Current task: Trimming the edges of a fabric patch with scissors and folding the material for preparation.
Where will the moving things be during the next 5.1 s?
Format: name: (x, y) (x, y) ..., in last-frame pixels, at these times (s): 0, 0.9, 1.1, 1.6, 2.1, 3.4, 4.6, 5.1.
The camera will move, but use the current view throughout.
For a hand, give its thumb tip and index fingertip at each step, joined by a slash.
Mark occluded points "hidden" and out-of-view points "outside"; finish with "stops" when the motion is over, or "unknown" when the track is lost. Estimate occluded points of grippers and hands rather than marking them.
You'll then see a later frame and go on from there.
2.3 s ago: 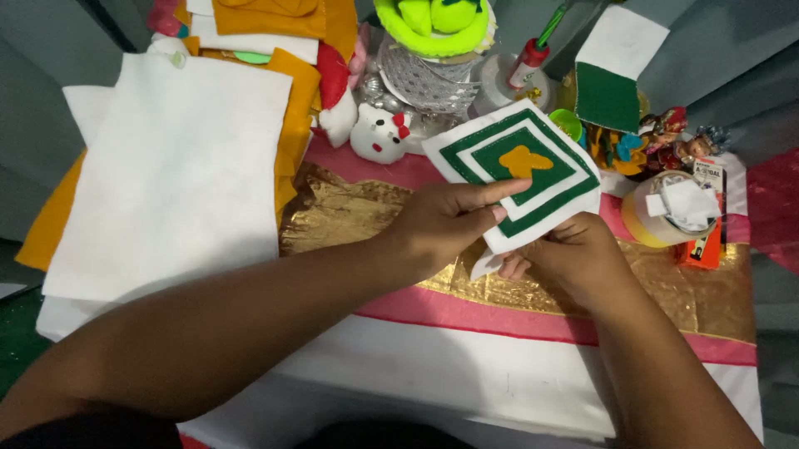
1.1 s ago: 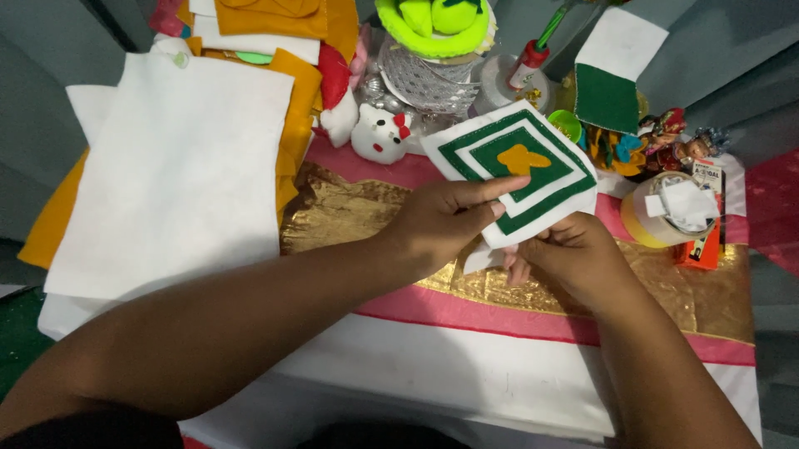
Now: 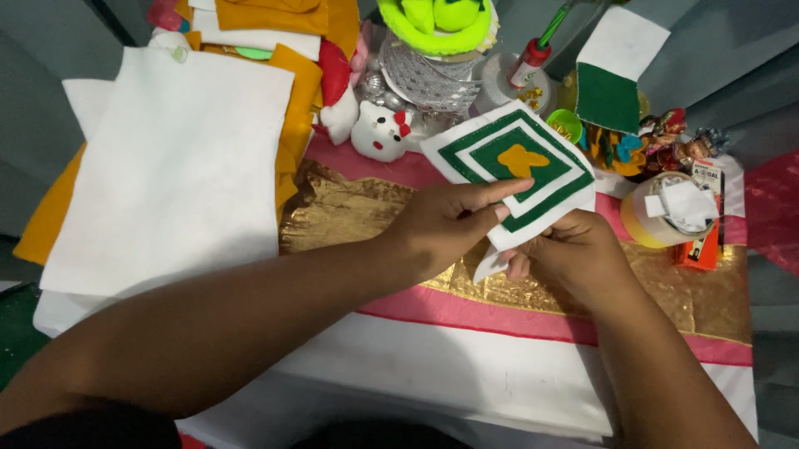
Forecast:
sewing needle with white thread: hidden hidden hidden hidden hidden hidden (635, 175) (602, 189)
left hand: (495, 211)/(519, 178) (505, 221)/(530, 186) (507, 218)/(535, 183) (489, 215)/(522, 180) (492, 216)/(521, 181) (495, 220)/(525, 185) (479, 207)/(512, 202) (482, 206)/(510, 200)
right hand: (514, 239)/(510, 235) (511, 237)/(510, 240) (508, 239)/(506, 239) (504, 236)/(502, 226) (518, 229)/(533, 220) (623, 214)/(622, 210) (627, 167)/(653, 171) (564, 261)/(555, 276)

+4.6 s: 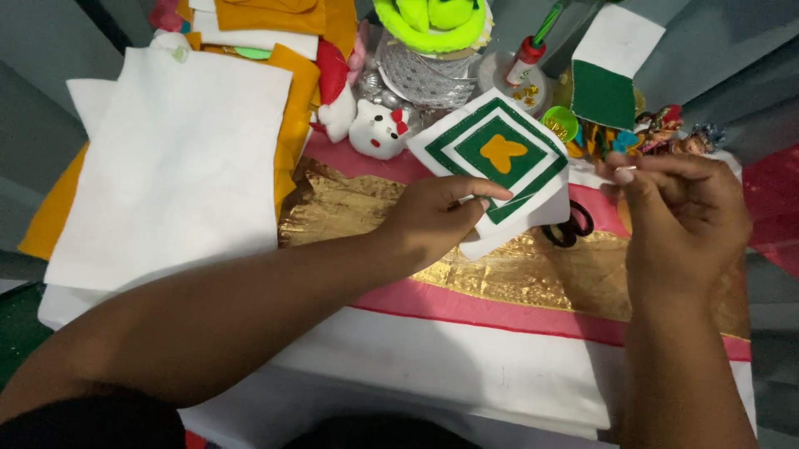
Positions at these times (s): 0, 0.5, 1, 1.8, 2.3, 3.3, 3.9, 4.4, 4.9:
sewing needle with white thread: (628, 168) (595, 182) (561, 197) (530, 205) (527, 208) hidden hidden hidden hidden
left hand: (475, 202)/(508, 197) (478, 201)/(506, 195) (485, 208)/(508, 197) (486, 211)/(509, 200) (488, 211)/(510, 201) (490, 199)/(515, 177) stops
right hand: (621, 161)/(646, 165) (561, 256)/(551, 271) (568, 212)/(577, 204) (523, 220)/(519, 212) (520, 220)/(517, 212) (512, 225)/(517, 225) (513, 218)/(511, 211) (509, 216)/(506, 222) (513, 226)/(505, 225)

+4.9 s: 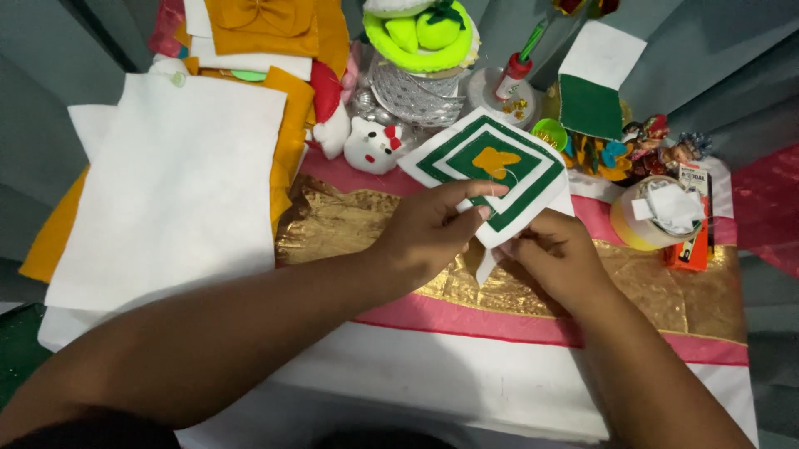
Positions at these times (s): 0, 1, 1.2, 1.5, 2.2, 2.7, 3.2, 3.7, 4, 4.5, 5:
left hand: (479, 212)/(500, 190) (475, 209)/(499, 184) (474, 211)/(502, 186) (482, 206)/(504, 188) (480, 206)/(501, 193) (481, 203)/(501, 191) (483, 221)/(503, 196) (476, 228)/(502, 210) (471, 221)/(502, 211) (482, 229)/(502, 223) (477, 234)/(502, 221)
right hand: (504, 235)/(497, 234) (512, 267)/(502, 266) (531, 277)/(535, 288) (558, 272)/(553, 290) (536, 261)/(531, 269) (530, 246)/(522, 245) (503, 235)/(506, 233) (501, 237)/(505, 234) (505, 237)/(507, 231) (500, 239)/(501, 227) (490, 236)/(494, 214)

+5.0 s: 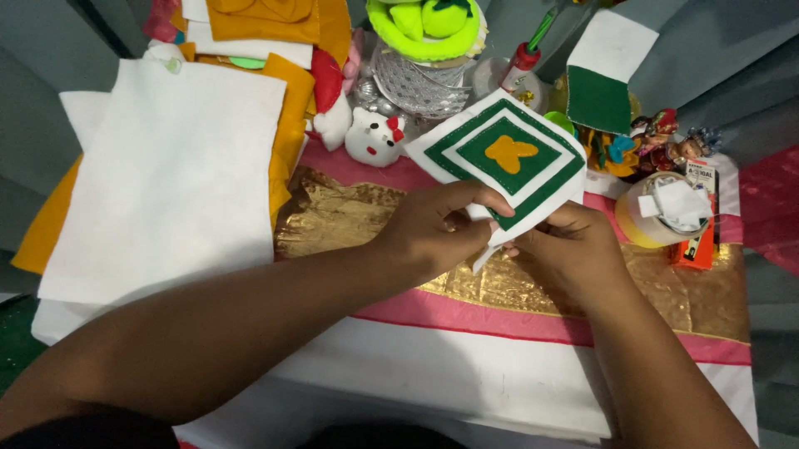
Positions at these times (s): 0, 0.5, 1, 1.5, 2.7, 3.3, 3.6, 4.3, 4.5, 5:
sewing needle with white thread: hidden hidden hidden hidden hidden hidden hidden hidden (551, 238) (602, 269)
right hand: (496, 232)/(500, 210) (495, 235)/(496, 220) (500, 236)/(503, 218) (505, 243)/(508, 223) (491, 236)/(498, 224) (499, 236)/(502, 217) (498, 225)/(498, 208) (501, 233)/(500, 216) (520, 238)/(521, 229) (610, 267)/(608, 262)

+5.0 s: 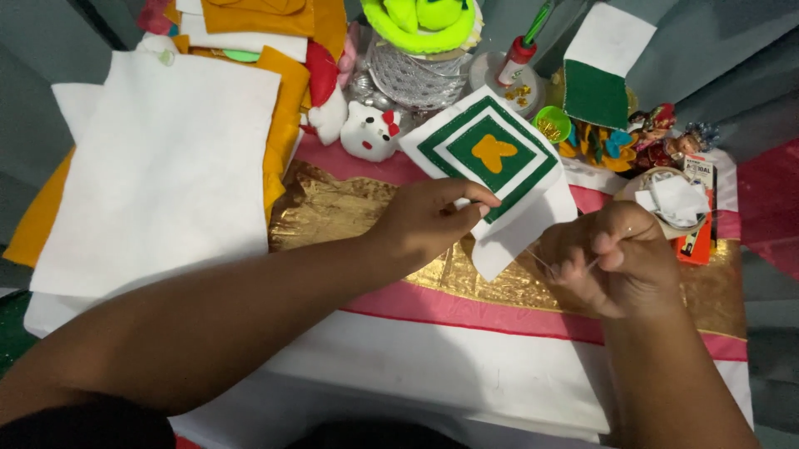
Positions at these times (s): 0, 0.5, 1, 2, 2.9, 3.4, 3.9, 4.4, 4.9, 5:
white and green felt piece with yellow butterfly: (491, 162) (492, 163) (493, 163) (502, 166) (510, 161) (515, 162) (517, 163) (500, 150) (497, 160) (501, 166)
sewing needle with white thread: (595, 261) (618, 276) hidden hidden (498, 235) (497, 234) (501, 228) (505, 222) (498, 230) (501, 233)
left hand: (479, 210)/(497, 207) (482, 209)/(499, 206) (480, 191)/(502, 181) (492, 211)/(510, 184) (486, 221)/(510, 189) (489, 220)/(517, 191) (491, 218)/(519, 196) (483, 201)/(503, 169) (484, 203)/(502, 170) (491, 197)/(507, 163)
right hand: (604, 258)/(601, 254) (602, 302)/(599, 293) (567, 294)/(557, 293) (531, 262)/(529, 263) (506, 250)/(496, 253) (508, 244)/(502, 249) (503, 231)/(499, 251) (517, 219)/(513, 209) (505, 225)/(496, 224) (499, 232)/(492, 222)

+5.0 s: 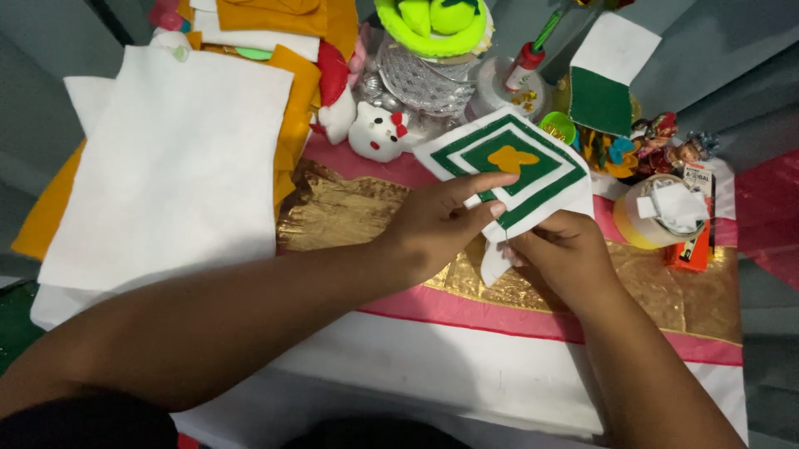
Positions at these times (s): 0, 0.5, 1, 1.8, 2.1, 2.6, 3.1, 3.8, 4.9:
white and green felt piece with yellow butterfly: (509, 168) (509, 165) (511, 162) (518, 158) (520, 157) (513, 151) (514, 149) (508, 155) (511, 161)
right hand: (504, 233)/(498, 223) (504, 229)/(503, 219) (506, 228)/(511, 226) (507, 227)/(514, 229) (498, 236)/(504, 243) (501, 298)/(512, 311) (519, 336)/(532, 346) (539, 214)/(532, 216) (517, 226)/(520, 219)

